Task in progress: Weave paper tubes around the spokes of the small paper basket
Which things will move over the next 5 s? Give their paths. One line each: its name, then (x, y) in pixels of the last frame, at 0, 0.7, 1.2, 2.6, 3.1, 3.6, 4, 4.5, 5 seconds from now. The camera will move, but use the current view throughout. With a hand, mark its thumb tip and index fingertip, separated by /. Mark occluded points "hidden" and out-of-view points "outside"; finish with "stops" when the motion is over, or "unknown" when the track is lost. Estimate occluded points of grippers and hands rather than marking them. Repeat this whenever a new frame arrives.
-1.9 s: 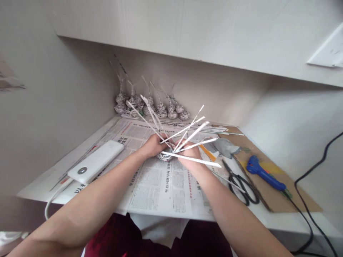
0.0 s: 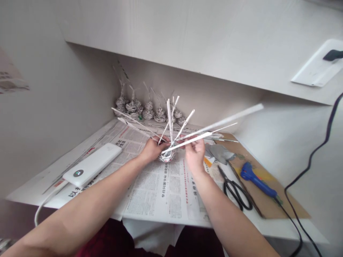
left hand: (170, 145)/(169, 144) (166, 142)/(168, 140) (167, 143)/(168, 143) (168, 149)/(168, 141) (163, 147)/(166, 140) (171, 153)/(174, 145) stops
right hand: (185, 138)/(190, 137) (172, 150)/(171, 151) (174, 153)/(174, 153) (173, 152)/(174, 150) stops

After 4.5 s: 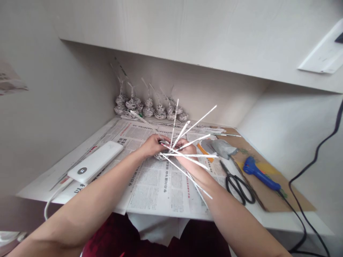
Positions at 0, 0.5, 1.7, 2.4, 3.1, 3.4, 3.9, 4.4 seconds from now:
small woven paper basket with long spokes: (163, 153) (162, 153) (161, 151) (161, 151) (157, 147) (157, 141) (165, 150) (169, 152)
left hand: (171, 147)/(172, 143) (171, 148)/(172, 145) (168, 145)/(169, 142) (167, 144)/(168, 142) (163, 138)/(162, 137) (160, 131)/(158, 132) (165, 140)/(166, 139) (168, 141)/(169, 139)
right hand: (171, 148)/(174, 148) (171, 149)/(173, 147) (173, 148)/(174, 148) (174, 153)/(176, 158) (177, 147)/(174, 156) (184, 133)/(178, 136) (173, 146)/(171, 143) (174, 142)/(175, 143)

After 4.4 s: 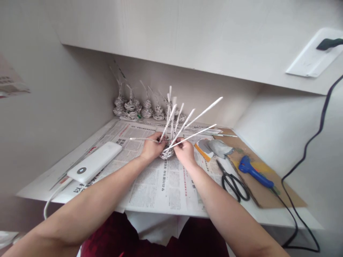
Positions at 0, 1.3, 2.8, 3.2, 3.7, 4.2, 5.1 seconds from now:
right hand: (172, 142)/(172, 143) (174, 140)/(175, 143) (175, 147)/(175, 146) (176, 147)/(176, 147) (172, 144)/(171, 142) (177, 138)/(180, 138) (178, 136)/(180, 140)

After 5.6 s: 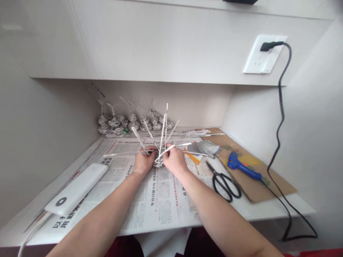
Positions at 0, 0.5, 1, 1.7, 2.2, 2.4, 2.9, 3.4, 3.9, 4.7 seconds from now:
small woven paper basket with long spokes: (159, 160) (160, 161) (159, 161) (159, 161) (159, 163) (159, 163) (159, 165) (158, 164) (158, 166) (158, 167)
left hand: (155, 151)/(158, 149) (157, 152)/(159, 152) (160, 152)/(159, 151) (159, 152)/(158, 147) (159, 153)/(161, 150) (158, 152)/(160, 153) (157, 153)/(160, 153) (145, 144)/(152, 138) (156, 159)/(158, 154) (160, 155)/(158, 154)
right hand: (167, 152)/(164, 147) (169, 151)/(168, 152) (169, 154)/(166, 155) (168, 152)/(161, 150) (167, 155)/(161, 151) (166, 154)/(161, 154) (167, 155)/(162, 154) (166, 158)/(160, 157) (165, 160)/(161, 157) (162, 156)/(160, 154)

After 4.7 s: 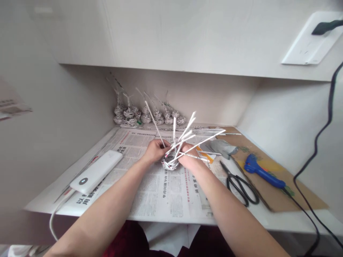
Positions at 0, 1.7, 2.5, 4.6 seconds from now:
right hand: (175, 151)/(173, 149) (178, 138)/(174, 143) (177, 143)/(177, 142) (175, 150)/(178, 148)

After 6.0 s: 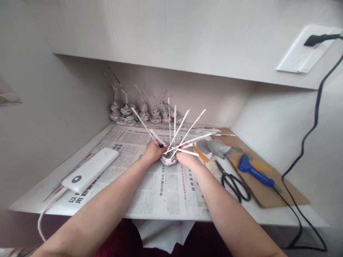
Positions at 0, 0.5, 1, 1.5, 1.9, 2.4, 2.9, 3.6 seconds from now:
left hand: (168, 149)/(170, 146) (166, 150)/(170, 145) (169, 148)/(171, 147) (171, 144)/(171, 147) (168, 141)/(170, 146) (167, 147)/(169, 144) (165, 142)/(165, 141) (168, 145)/(170, 144)
right hand: (173, 149)/(174, 149) (175, 151)/(175, 150) (176, 151)/(175, 149) (176, 150)/(174, 148) (177, 149)/(175, 147) (179, 148)/(174, 146) (177, 142)/(176, 143) (173, 141)/(169, 134)

